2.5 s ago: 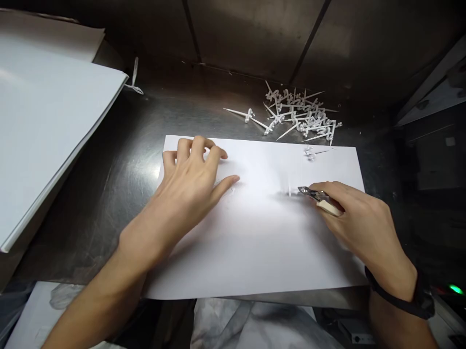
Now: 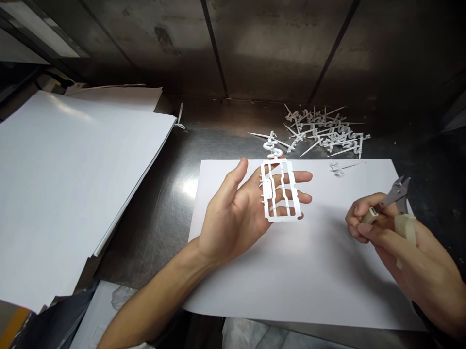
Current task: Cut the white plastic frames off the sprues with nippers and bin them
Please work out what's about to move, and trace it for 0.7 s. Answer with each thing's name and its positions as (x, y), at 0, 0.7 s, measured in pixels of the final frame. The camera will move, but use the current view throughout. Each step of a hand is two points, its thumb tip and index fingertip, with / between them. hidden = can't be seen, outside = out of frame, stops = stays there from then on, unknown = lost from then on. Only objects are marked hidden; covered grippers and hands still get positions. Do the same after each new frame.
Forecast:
nippers with cream handles: (393, 203) (379, 207)
white plastic frame with hook: (280, 188) (292, 200)
left hand: (248, 153)/(301, 167) (304, 193)/(304, 182)
right hand: (356, 219)/(356, 217) (351, 223)/(340, 220)

